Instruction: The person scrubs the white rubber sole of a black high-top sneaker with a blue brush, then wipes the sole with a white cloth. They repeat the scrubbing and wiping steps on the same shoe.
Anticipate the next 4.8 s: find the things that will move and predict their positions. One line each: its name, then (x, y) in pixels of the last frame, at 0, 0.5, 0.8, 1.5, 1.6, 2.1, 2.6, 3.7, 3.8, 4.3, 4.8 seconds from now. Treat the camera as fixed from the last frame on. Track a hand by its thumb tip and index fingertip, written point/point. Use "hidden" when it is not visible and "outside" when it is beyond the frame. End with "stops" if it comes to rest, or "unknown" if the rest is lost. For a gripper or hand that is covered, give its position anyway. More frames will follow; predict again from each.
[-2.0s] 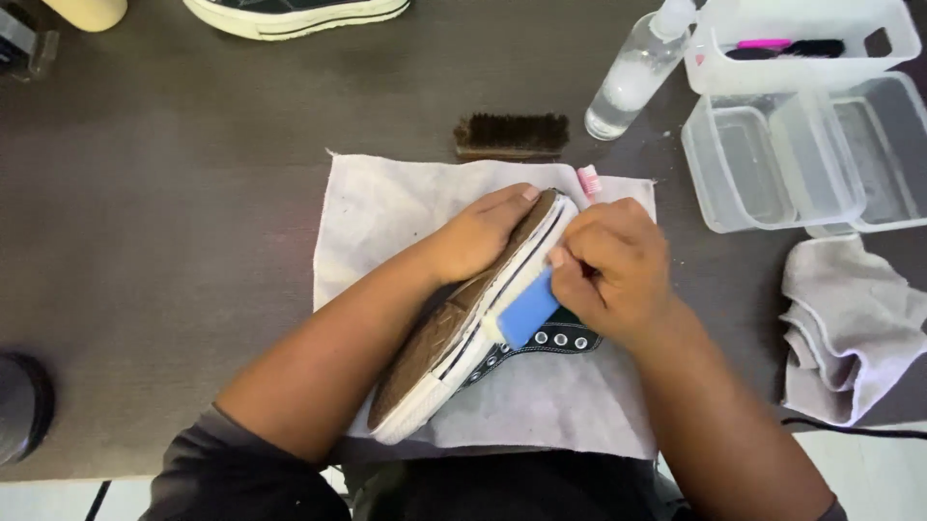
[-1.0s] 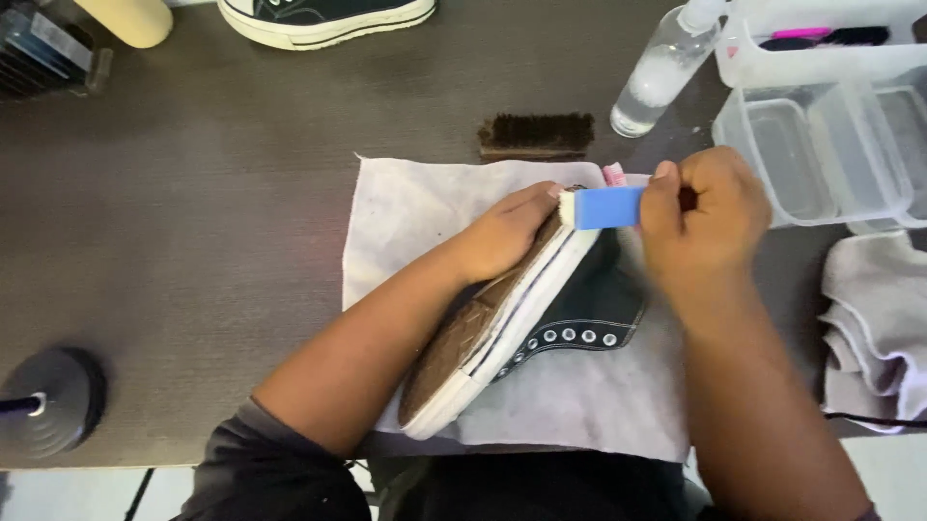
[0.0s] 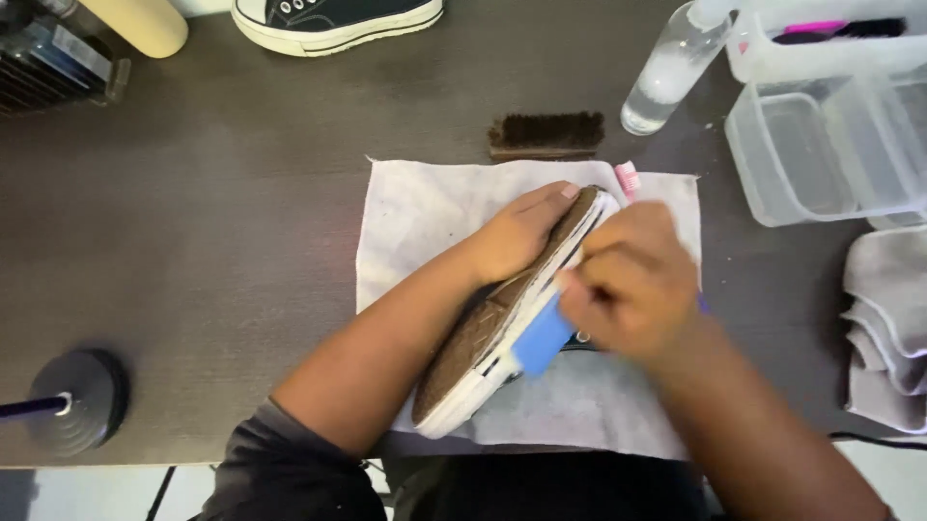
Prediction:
blue scrub brush: (546, 333) (598, 268) (547, 341) (519, 376) (517, 390) (568, 293) (556, 291) (575, 274) (558, 287) (524, 358) (568, 299)
right hand: (562, 274)/(587, 287) (616, 197)/(641, 233) (565, 262)/(597, 290) (542, 298)/(570, 330) (527, 330)/(563, 344) (586, 215)/(610, 252) (577, 212)/(605, 242) (601, 206)/(620, 230) (594, 216)/(611, 249) (534, 279)/(570, 304) (593, 224)/(609, 257)

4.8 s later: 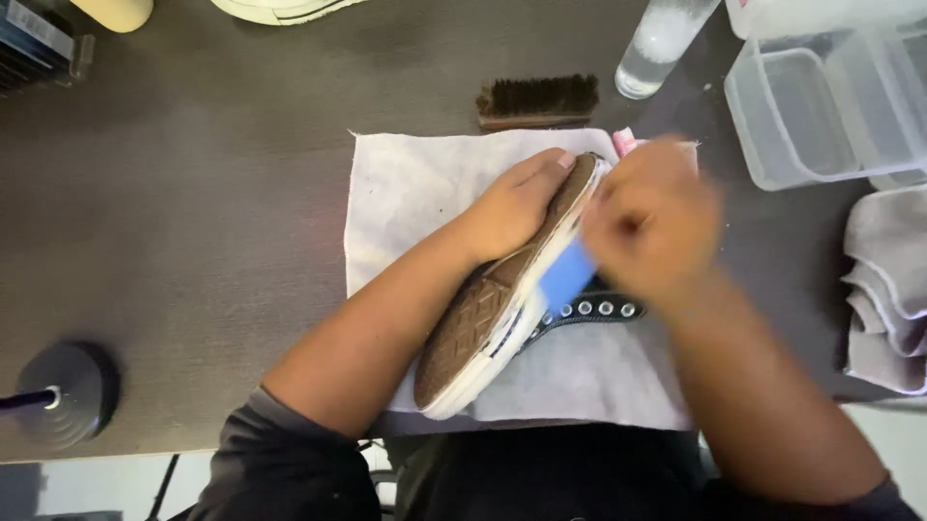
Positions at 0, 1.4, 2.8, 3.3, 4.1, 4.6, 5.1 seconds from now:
blue scrub brush: (569, 272) (606, 172) (560, 288) (592, 226) (585, 261) (586, 246) (526, 307)
black high-top sneaker: (519, 289) (537, 288) (521, 289) (530, 284) (529, 288) (523, 286) (514, 286)
left hand: (567, 154)/(583, 184) (561, 167)/(575, 186) (565, 155)/(587, 174) (576, 145)/(596, 168) (567, 154)/(592, 172) (569, 147)/(590, 171) (568, 155)/(548, 187)
right hand: (594, 191)/(612, 226) (661, 112)/(681, 163) (577, 211)/(601, 246) (629, 156)/(661, 203) (610, 189)/(632, 211) (619, 167)/(650, 206) (540, 229)/(569, 249)

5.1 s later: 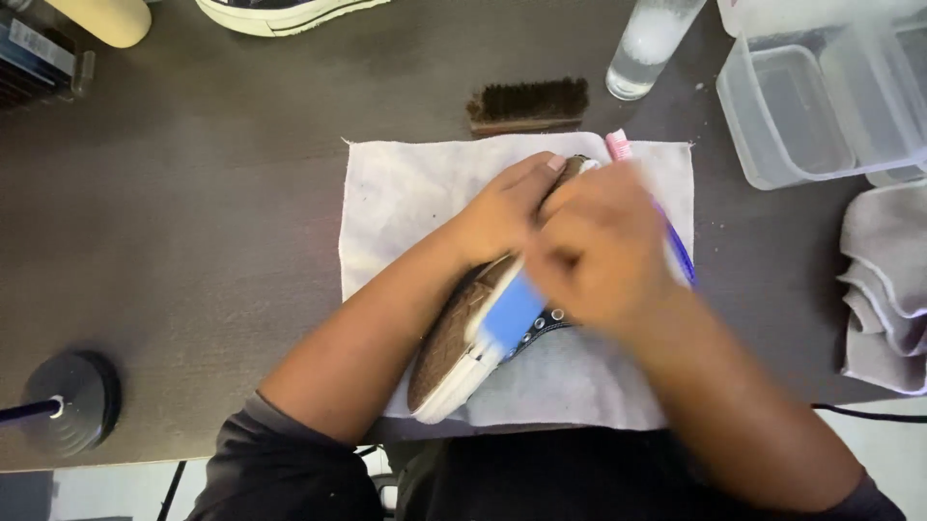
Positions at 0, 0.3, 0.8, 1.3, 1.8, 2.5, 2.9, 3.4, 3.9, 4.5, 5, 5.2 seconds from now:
blue scrub brush: (514, 311) (580, 214) (545, 265) (542, 320) (595, 232) (532, 335) (534, 321) (548, 287) (597, 193) (533, 273) (546, 298) (600, 192)
left hand: (556, 157)/(539, 190) (558, 152)/(577, 186) (554, 154)/(564, 191) (556, 159)/(555, 195) (554, 154)/(579, 182) (558, 156)/(559, 192) (561, 162)/(581, 180) (557, 154)/(559, 193) (557, 152)/(581, 181) (556, 153)/(555, 192) (558, 156)/(560, 192) (555, 151)/(574, 187)
right hand: (526, 233)/(556, 252) (615, 133)/(651, 174) (576, 195)/(594, 223) (545, 245)/(576, 266) (618, 160)/(638, 190) (536, 255)/(574, 276) (542, 236)/(573, 269) (567, 211)/(585, 235) (643, 121)/(670, 160) (565, 194)/(592, 238) (562, 226)/(596, 250) (648, 121)/(677, 172)

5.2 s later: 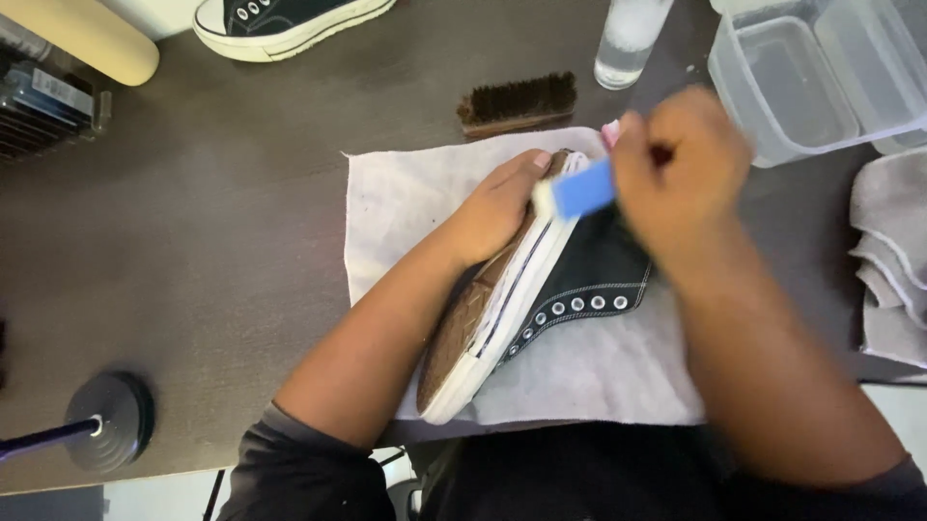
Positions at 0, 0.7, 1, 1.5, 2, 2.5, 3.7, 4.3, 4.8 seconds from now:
blue scrub brush: (585, 188) (539, 264) (500, 330) (525, 300) (559, 249) (534, 290) (532, 283) (528, 297) (539, 270)
left hand: (539, 151)/(562, 185) (538, 151)/(558, 177) (540, 153)/(545, 189) (534, 151)/(560, 178) (533, 149)/(560, 174) (533, 154)/(554, 185) (537, 154)/(556, 184) (547, 159)/(570, 167) (540, 161)/(562, 181)
right hand: (626, 114)/(660, 163) (570, 187)/(593, 213) (515, 251)/(554, 283) (538, 230)/(553, 245) (582, 165)/(615, 200) (554, 211)/(567, 235) (557, 200)/(583, 227) (537, 212)/(576, 245) (555, 196)/(582, 228)

